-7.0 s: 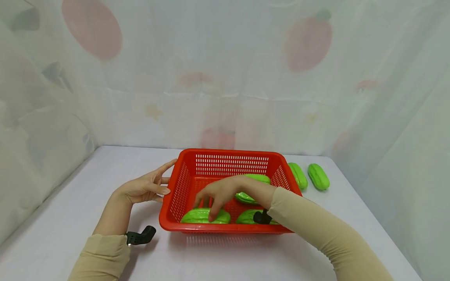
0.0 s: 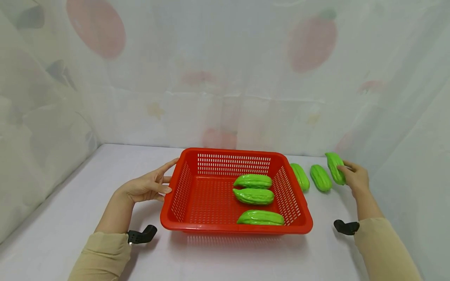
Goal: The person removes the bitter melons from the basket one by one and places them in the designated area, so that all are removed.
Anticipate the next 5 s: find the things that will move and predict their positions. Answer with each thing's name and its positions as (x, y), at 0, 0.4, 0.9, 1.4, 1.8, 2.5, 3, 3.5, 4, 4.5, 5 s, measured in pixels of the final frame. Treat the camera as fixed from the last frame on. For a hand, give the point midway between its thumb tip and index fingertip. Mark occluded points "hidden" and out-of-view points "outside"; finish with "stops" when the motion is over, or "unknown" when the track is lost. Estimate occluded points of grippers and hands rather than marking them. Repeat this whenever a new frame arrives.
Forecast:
green bitter melon: (335, 169) (337, 173) (336, 177) stops
right hand: (339, 163) (339, 169) (338, 173) (338, 174) (337, 173) (338, 173) (340, 168) (345, 162) (340, 150) (323, 141) (309, 136)

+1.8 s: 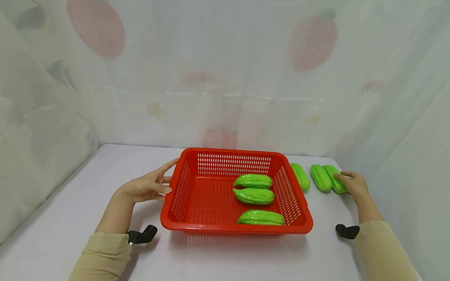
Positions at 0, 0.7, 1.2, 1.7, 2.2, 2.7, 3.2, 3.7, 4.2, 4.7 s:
right hand: (337, 173) (339, 173) (341, 168) (345, 162) (340, 150) (323, 141) (309, 136) (287, 134) (269, 130) (255, 131)

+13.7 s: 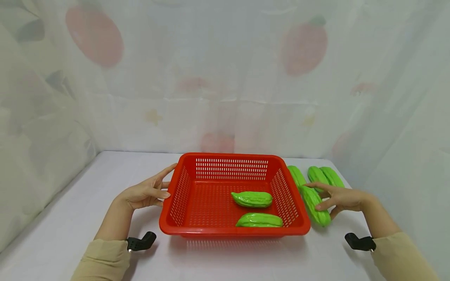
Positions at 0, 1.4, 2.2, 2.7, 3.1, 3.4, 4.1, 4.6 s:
green bitter melon: (315, 205) (317, 215) stops
right hand: (307, 197) (307, 206) (305, 204) (305, 198) (304, 189) (300, 181) (287, 163) (271, 159)

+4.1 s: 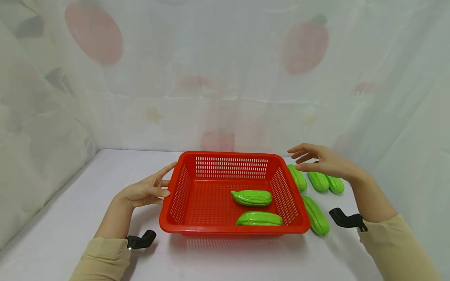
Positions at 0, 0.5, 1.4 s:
right hand: (287, 162) (271, 158) (242, 151)

